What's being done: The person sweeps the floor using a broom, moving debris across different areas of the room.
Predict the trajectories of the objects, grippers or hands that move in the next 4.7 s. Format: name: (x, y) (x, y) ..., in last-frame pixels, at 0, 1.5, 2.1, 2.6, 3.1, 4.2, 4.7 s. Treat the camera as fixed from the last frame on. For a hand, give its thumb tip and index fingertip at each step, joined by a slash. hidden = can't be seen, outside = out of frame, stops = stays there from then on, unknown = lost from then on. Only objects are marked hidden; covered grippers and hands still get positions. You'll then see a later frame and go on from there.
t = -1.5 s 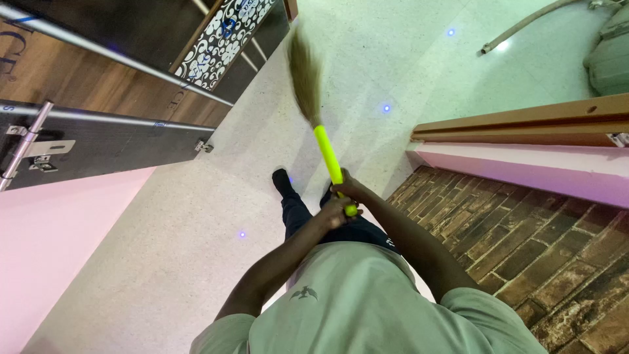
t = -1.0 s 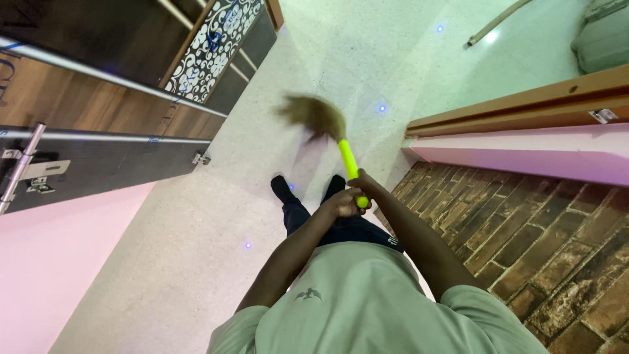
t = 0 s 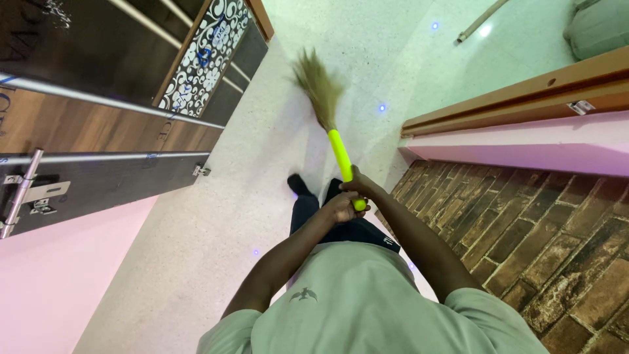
grass broom with neon yellow handle: (332, 131) (305, 66) (344, 85) (336, 52) (381, 34) (361, 30) (332, 30)
left hand: (362, 192)/(366, 194) (316, 124)/(320, 123) (375, 122)/(382, 131) (387, 113)/(391, 116) (399, 88)/(402, 97) (295, 72)/(299, 67) (286, 53)/(287, 56)
right hand: (339, 186)/(353, 164) (304, 116)/(318, 111) (350, 123)/(364, 120) (359, 107)/(367, 96) (377, 83)/(387, 83) (305, 47)/(324, 61) (288, 35)/(298, 51)

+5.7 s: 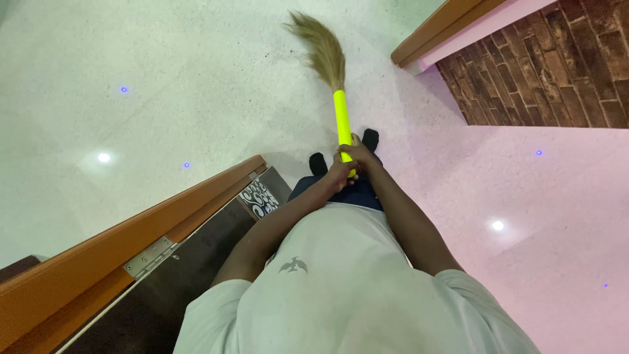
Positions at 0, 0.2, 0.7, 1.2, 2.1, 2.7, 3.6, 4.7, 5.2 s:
grass broom with neon yellow handle: (339, 92) (370, 79) (369, 46) (357, 60) (335, 116) (352, 109) (327, 26) (279, 71) (279, 27)
left hand: (357, 163)/(347, 153) (365, 147)/(362, 144) (407, 101)/(399, 98) (400, 93)/(394, 96) (395, 93)/(399, 91) (416, 74)/(424, 72) (399, 89)/(381, 90) (306, 121)/(301, 118) (322, 101)/(309, 100)
right hand: (336, 145)/(341, 135) (349, 132)/(358, 127) (380, 99)/(382, 91) (376, 102)/(379, 102) (380, 117)/(372, 111) (399, 100)/(389, 92) (372, 89)/(371, 75) (288, 120)/(299, 114) (299, 93)/(306, 78)

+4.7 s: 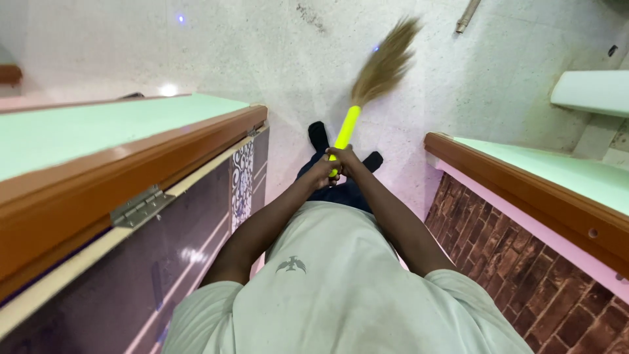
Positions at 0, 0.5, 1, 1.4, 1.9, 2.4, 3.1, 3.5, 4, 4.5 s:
grass broom with neon yellow handle: (356, 106) (390, 78) (416, 102) (461, 58) (497, 80) (547, 90) (572, 115) (577, 90) (603, 73) outside
left hand: (341, 167)/(338, 157) (366, 167)/(356, 149) (392, 148)/(387, 147) (433, 155)/(424, 141) (472, 138)/(468, 138) (491, 162)/(477, 150) (509, 157)/(494, 144) (538, 126)/(522, 119) (551, 103)/(535, 98) (575, 106)/(563, 91)
right hand: (327, 148)/(338, 147) (356, 141)/(369, 131) (375, 132)/(376, 133) (423, 129)/(438, 115) (455, 119)/(455, 119) (485, 139)/(489, 136) (508, 134)/(510, 139) (534, 104)/(525, 107) (540, 86)/(536, 96) (578, 81)/(586, 88)

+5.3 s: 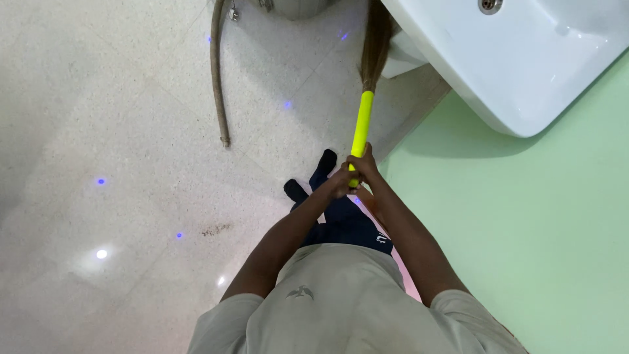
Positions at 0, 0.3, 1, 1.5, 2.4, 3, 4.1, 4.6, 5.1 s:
grass broom with neon yellow handle: (368, 92) (337, 95) (302, 130) (237, 202) (219, 222) (241, 244) (195, 286) (207, 302) (205, 295)
small dark wrapper scrap: (234, 15) (234, 15) (234, 15) (234, 15) (234, 15) (234, 15) (158, 307) (159, 329) (159, 329)
left hand: (361, 173)/(353, 162) (362, 155)/(366, 158) (335, 185)/(339, 188) (319, 233)/(322, 230) (294, 236)/(288, 231) (285, 251)/(286, 247) (252, 280)/(248, 278) (245, 310)/(243, 303) (250, 312)/(250, 302)
right hand: (348, 158)/(364, 140) (344, 151)/(352, 135) (315, 184)/(320, 163) (296, 238)/(284, 213) (277, 244)/(270, 216) (275, 265)/(281, 260) (240, 291)/(238, 284) (238, 316)/(244, 315) (243, 312)/(249, 306)

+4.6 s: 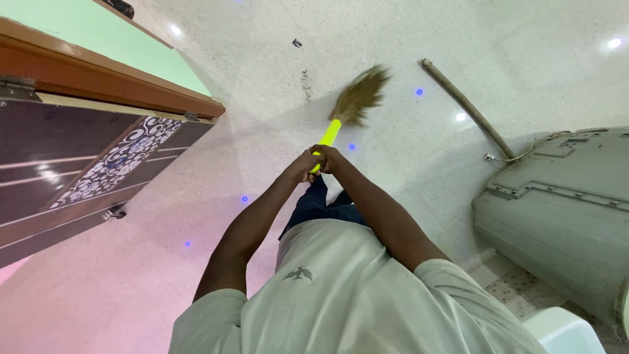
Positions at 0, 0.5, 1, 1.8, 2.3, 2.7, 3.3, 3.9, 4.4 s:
grass broom with neon yellow handle: (336, 120) (349, 123) (318, 76) (395, 77) (408, 108) (407, 60) (408, 40) (416, 66) (410, 15)
left hand: (324, 161)/(322, 154) (324, 168)/(323, 163) (363, 162)/(349, 154) (460, 118)/(459, 116) (477, 115)/(476, 113) (476, 107)/(475, 106) (462, 82)/(459, 83) (421, 108)/(418, 116) (409, 91)/(395, 85)
right hand: (308, 146)/(306, 152) (312, 152)/(312, 158) (341, 151)/(343, 128) (431, 121)/(429, 104) (444, 129)/(439, 121) (447, 110)/(440, 85) (432, 86)/(428, 75) (397, 102)/(398, 109) (391, 73)/(396, 73)

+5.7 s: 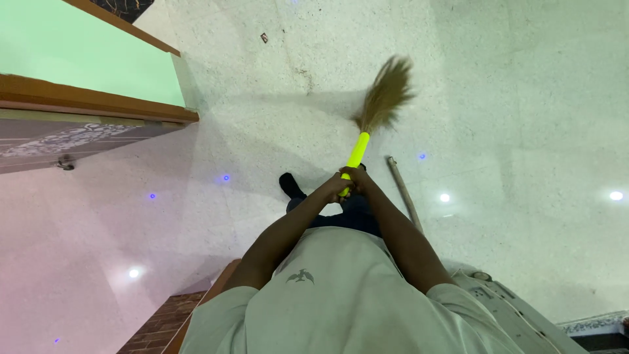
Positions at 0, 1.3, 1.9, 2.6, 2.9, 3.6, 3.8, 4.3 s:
grass broom with neon yellow handle: (365, 133) (326, 134) (331, 68) (333, 49) (345, 52) (341, 22) (339, 71) (346, 38)
left hand: (354, 185)/(353, 180) (399, 155)/(402, 154) (384, 130)/(388, 130) (380, 96)/(386, 99) (422, 63)/(427, 66) (430, 43)/(425, 48) (414, 53)/(416, 57) (405, 49)/(408, 53)
right hand: (339, 166)/(343, 168) (372, 159)/(365, 147) (362, 125)/(366, 100) (358, 98)/(362, 80) (393, 75)/(385, 66) (401, 56)/(388, 41) (392, 72)/(377, 70) (380, 61)/(376, 59)

